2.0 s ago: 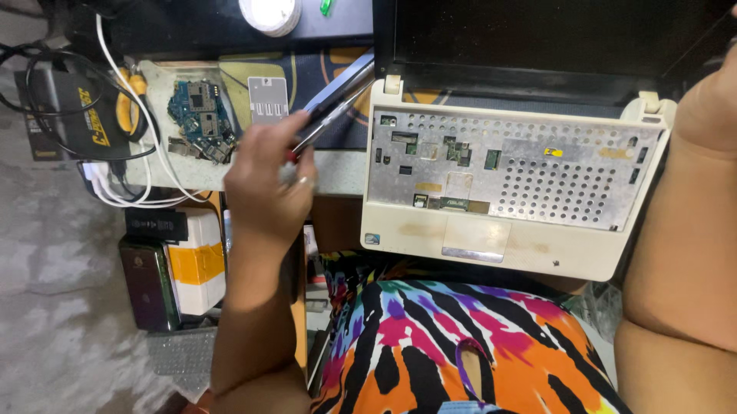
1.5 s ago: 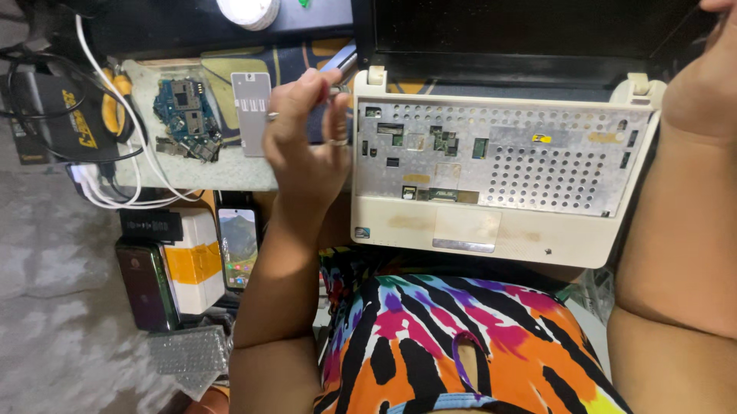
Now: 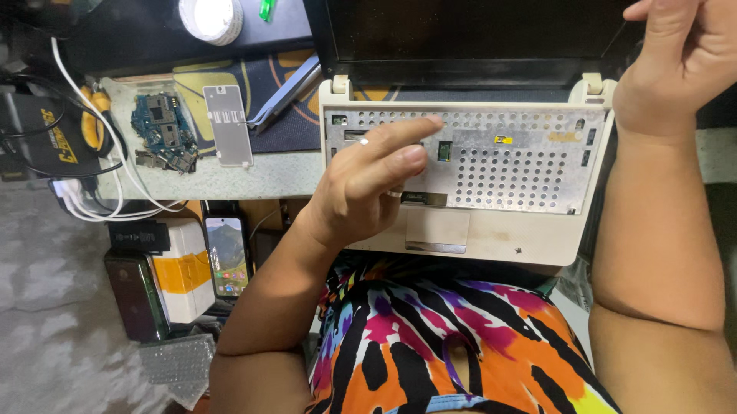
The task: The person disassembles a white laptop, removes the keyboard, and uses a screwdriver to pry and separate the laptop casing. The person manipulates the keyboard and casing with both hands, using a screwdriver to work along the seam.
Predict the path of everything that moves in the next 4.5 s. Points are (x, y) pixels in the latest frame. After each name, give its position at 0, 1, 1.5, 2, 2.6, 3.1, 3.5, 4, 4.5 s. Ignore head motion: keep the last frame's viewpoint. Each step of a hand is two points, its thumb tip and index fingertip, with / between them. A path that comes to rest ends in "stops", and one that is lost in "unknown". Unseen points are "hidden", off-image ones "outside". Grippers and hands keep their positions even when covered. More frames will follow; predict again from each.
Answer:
precision screwdriver with red cap: (397, 187) hidden hidden hidden (409, 138) (417, 143) (404, 133) (366, 125) (352, 125)
left hand: (410, 155)/(424, 145) (430, 145)/(437, 130) (425, 144)/(417, 124) (436, 160)/(435, 148) (434, 143)/(408, 122) (432, 154)/(409, 134) (419, 143)/(396, 128) (396, 137)/(355, 120) (380, 128)/(340, 125)
right hand: outside/(644, 8) (457, 185)/(451, 146) (442, 178)/(441, 143) (442, 175)/(440, 134) (441, 175)/(437, 135) (439, 176)/(434, 134) (437, 178)/(432, 134) (433, 174)/(432, 136) (424, 151)/(418, 138)

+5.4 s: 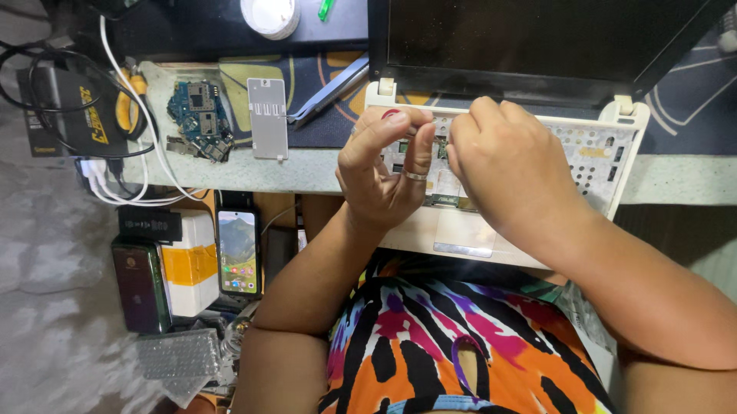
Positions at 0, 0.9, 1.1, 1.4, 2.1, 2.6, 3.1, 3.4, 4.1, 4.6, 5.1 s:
precision screwdriver with red cap: (401, 121) (421, 135) (440, 141) (449, 143) (452, 149) (455, 134) (441, 133) (425, 135) (469, 180) (447, 153) (245, 16)
left hand: (429, 127)/(395, 116) (448, 145)/(417, 134) (461, 150)/(439, 142) (467, 155)/(453, 145) (469, 158)/(462, 148) (474, 154)/(470, 136) (461, 143)/(447, 130) (456, 147)/(425, 129) (468, 158)/(490, 129) (434, 123)/(448, 124) (255, 4)/outside
right hand: (452, 148)/(468, 144) (469, 146)/(474, 134) (472, 145)/(473, 131) (469, 150)/(468, 134) (470, 148)/(469, 133) (466, 151)/(470, 134) (472, 148)/(465, 131) (462, 157)/(461, 139) (477, 143)/(470, 142) (475, 145)/(457, 143) (464, 157)/(445, 144)

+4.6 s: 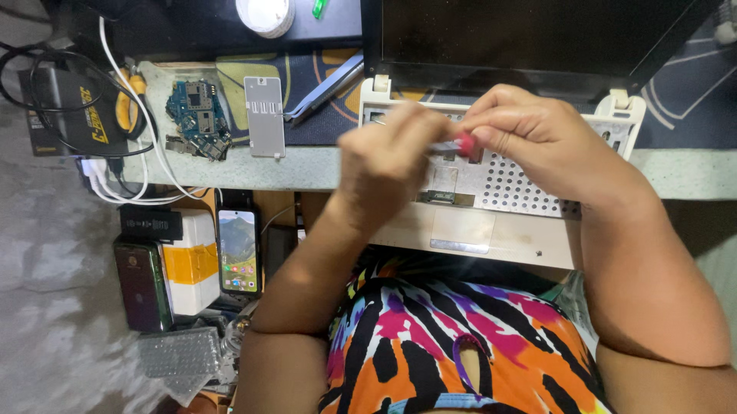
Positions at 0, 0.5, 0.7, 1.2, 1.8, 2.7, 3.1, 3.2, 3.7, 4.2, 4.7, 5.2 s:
precision screwdriver with red cap: (443, 146) (241, 11) (198, 26) (483, 124) (638, 113) (636, 113) (656, 122) (661, 125) hidden hidden hidden hidden
left hand: (430, 116)/(444, 117) outside (220, 2)/(215, 10) (511, 132)/(501, 94) (636, 119)/(673, 84) (605, 113)/(676, 77) (637, 143)/(693, 121) (648, 165)/(685, 145) (672, 179)/(652, 169) (722, 186)/(711, 157) (716, 172)/(694, 158) (673, 161)/(670, 145)
right hand: (472, 138)/(454, 137) (461, 151)/(442, 137) (489, 171)/(472, 151) (598, 149)/(643, 132) (608, 154)/(632, 124) (601, 157)/(618, 133) (601, 160)/(616, 135) (598, 161)/(617, 139) (587, 152)/(651, 117) (587, 150)/(646, 109) (590, 150)/(650, 118) (595, 146)/(646, 124)

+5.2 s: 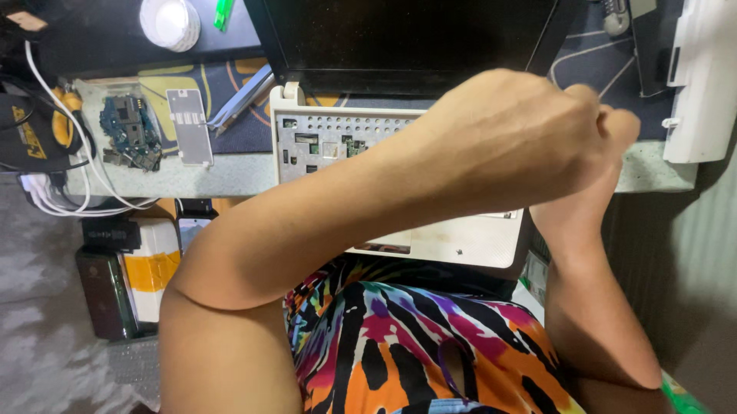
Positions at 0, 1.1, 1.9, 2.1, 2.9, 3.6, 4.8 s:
precision screwdriver with red cap: hidden hidden hidden hidden (415, 209) (219, 95) (419, 213)
left hand: (567, 148)/(563, 132) (578, 152)/(582, 135) (554, 142)/(560, 120) (554, 134)/(564, 116) (447, 166)/(464, 156) (205, 59)/(212, 64) (423, 217)/(436, 182)
right hand: (522, 136)/(565, 112) (528, 132)/(556, 127) (525, 142)/(541, 136) (526, 144)/(541, 134) (523, 152)/(531, 141) (415, 178)/(397, 162) (490, 254)/(517, 189)

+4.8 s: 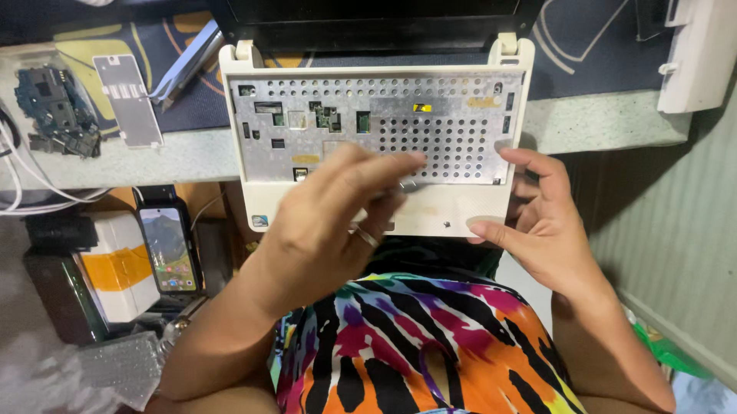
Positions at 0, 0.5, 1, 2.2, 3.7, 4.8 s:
precision screwdriver with red cap: (397, 187) (240, 182) (219, 196) (210, 164) hidden (211, 134)
left hand: (402, 191)/(415, 148) (255, 179)/(209, 162) (233, 194)/(196, 185) (228, 164)/(176, 161) (259, 135)/(207, 126) (246, 127)/(195, 103)
right hand: (477, 225)/(504, 151) (379, 250)/(357, 149) (374, 242)/(334, 160) (375, 220)/(382, 152) (377, 223)/(385, 156) (338, 240)/(335, 162)

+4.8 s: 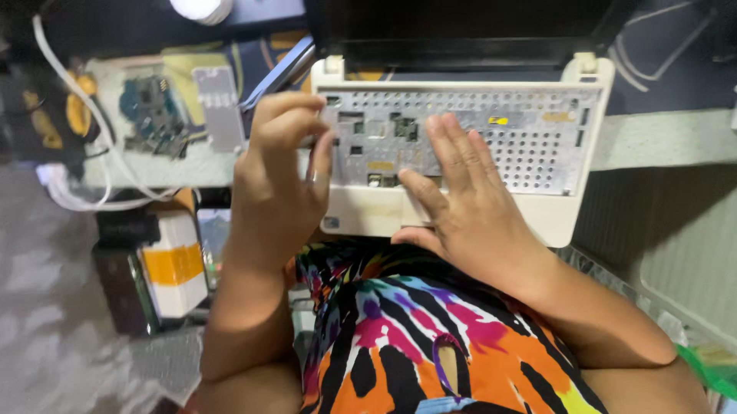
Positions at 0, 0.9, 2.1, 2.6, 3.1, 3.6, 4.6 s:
precision screwdriver with red cap: (309, 138) (288, 144) hidden hidden hidden (281, 145) (365, 213)
left hand: (334, 133)/(305, 111) (320, 141)/(285, 123) unknown
right hand: (395, 243)/(403, 169) (394, 242)/(401, 172) (395, 241)/(402, 173) (395, 241)/(404, 172) (400, 236)/(410, 173) (446, 238)/(446, 181) (459, 230)/(459, 183)

